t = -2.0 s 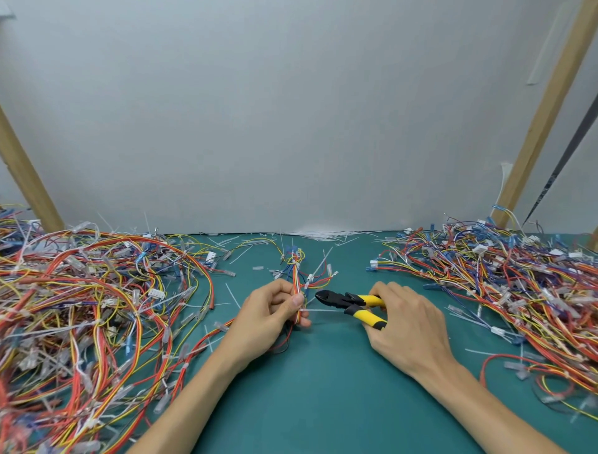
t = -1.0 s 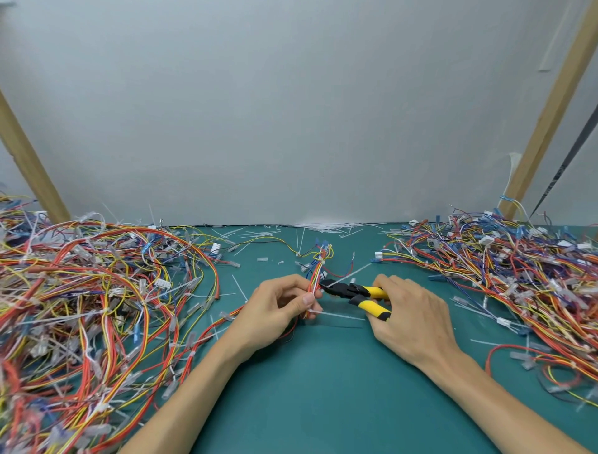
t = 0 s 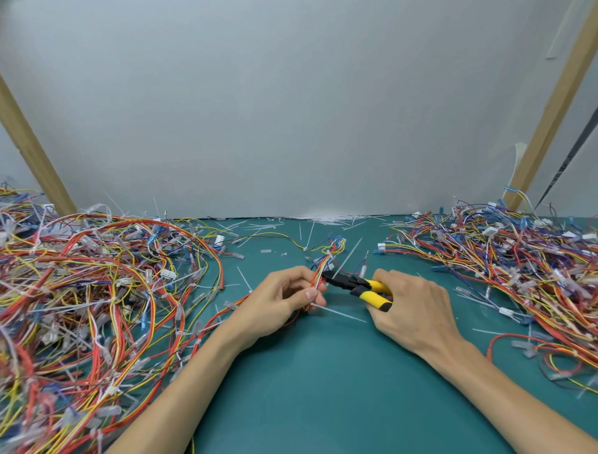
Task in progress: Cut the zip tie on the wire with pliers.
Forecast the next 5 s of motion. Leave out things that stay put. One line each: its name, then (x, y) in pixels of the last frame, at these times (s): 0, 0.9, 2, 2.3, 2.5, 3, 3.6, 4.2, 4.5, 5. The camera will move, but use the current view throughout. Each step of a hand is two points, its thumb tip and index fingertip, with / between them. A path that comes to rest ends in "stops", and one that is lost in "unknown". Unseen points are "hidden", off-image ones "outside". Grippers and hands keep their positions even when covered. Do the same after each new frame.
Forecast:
yellow and black cutting pliers: (360, 287) (357, 287) (359, 286) (360, 287) (359, 286) (359, 287) (358, 286) (366, 278) (373, 265) (387, 258)
red and yellow wire harness with zip ties: (318, 276) (316, 277) (316, 276) (316, 277) (316, 277) (316, 276) (316, 277) (310, 269) (307, 267) (304, 263)
left hand: (316, 291)/(321, 294) (315, 290)/(322, 292) (315, 288)/(322, 291) (315, 289)/(321, 292) (315, 290)/(320, 293) (314, 290)/(320, 293) (315, 290)/(320, 293) (310, 281)/(318, 283) (308, 277)/(317, 277) (305, 272)/(313, 270)
right hand: (365, 297)/(381, 297) (363, 298)/(379, 296) (368, 298)/(381, 293) (368, 298)/(385, 297) (367, 298)/(380, 295) (366, 297)/(383, 297) (366, 297)/(380, 296) (377, 291)/(389, 286) (387, 289)/(399, 261) (382, 274)/(394, 263)

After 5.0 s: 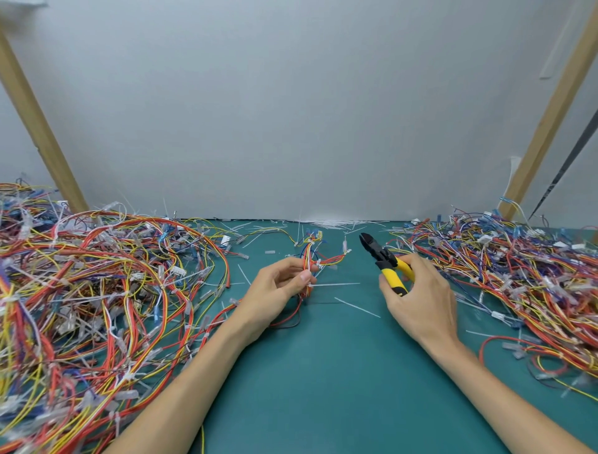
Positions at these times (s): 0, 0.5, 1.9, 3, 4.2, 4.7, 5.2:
yellow and black cutting pliers: (387, 261) (382, 270) (402, 259) (430, 234) (380, 266) (367, 281) (359, 284)
red and yellow wire harness with zip ties: (307, 264) (324, 269) (364, 288) (381, 312) (336, 307) (325, 306) (331, 314)
left hand: (308, 272)/(317, 270) (330, 284)/(330, 276) (332, 282)/(343, 280) (347, 323)/(373, 331) (318, 270)/(323, 272) (311, 270)/(311, 273) (317, 278)/(317, 280)
right hand: (381, 276)/(392, 266) (381, 289)/(398, 291) (382, 261)/(380, 274) (396, 260)/(384, 225) (376, 285)/(386, 268) (371, 302)/(385, 297) (363, 305)/(369, 285)

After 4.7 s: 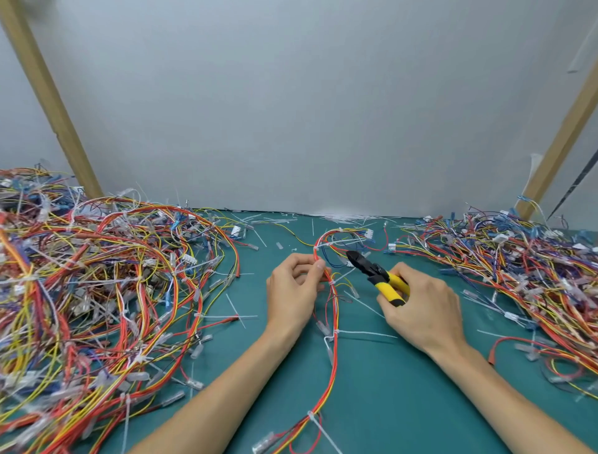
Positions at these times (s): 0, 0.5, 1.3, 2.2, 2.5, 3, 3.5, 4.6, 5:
red and yellow wire harness with zip ties: (335, 300) (340, 307) (351, 311) stops
left hand: (321, 263)/(321, 266) (328, 271)/(327, 273) (339, 283)/(336, 286) (341, 287)/(337, 290) (339, 286)/(337, 291) stops
right hand: (381, 297)/(396, 292) (373, 300)/(379, 280) (378, 303)/(386, 275) (384, 302)/(385, 281) (381, 302)/(385, 278) (383, 303)/(385, 281) (379, 303)/(385, 286) (371, 299)/(390, 291) (373, 300)/(388, 286)

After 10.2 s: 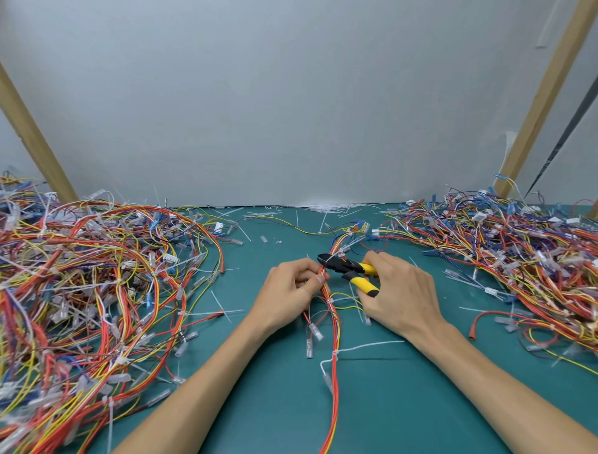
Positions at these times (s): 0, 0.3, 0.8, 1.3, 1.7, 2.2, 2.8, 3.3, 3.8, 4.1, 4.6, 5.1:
red and yellow wire harness with zip ties: (332, 305) (332, 306) (332, 306) (333, 306) (333, 307) (333, 308) (333, 307) (334, 298) (271, 311) (267, 324) stops
left hand: (323, 275)/(326, 283) (322, 275)/(325, 282) (322, 276)/(325, 282) (323, 276)/(324, 283) (320, 278)/(325, 283) (320, 276)/(323, 281) (320, 274)/(322, 279) (325, 268)/(325, 283) (305, 254)/(314, 272) stops
right hand: (358, 285)/(369, 276) (355, 285)/(368, 277) (354, 284)/(368, 278) (354, 285)/(370, 280) (356, 289)/(368, 278) (360, 283)/(367, 272) (363, 284)/(370, 264) (365, 277)/(374, 266) (357, 285)/(370, 260) (358, 285)/(369, 263) (359, 285)/(371, 273) (363, 281)/(373, 257)

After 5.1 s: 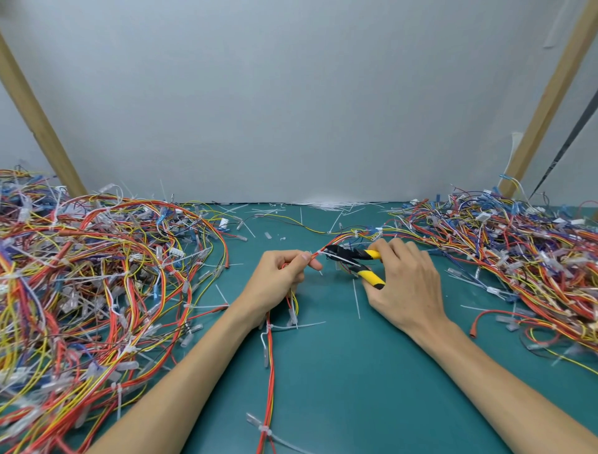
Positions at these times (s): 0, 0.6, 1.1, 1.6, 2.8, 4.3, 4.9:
right hand: (366, 278)/(376, 255) (363, 279)/(373, 258) (360, 279)/(371, 253) (361, 284)/(372, 268) (354, 287)/(371, 281) (365, 275)/(378, 267) (361, 275)/(368, 250)

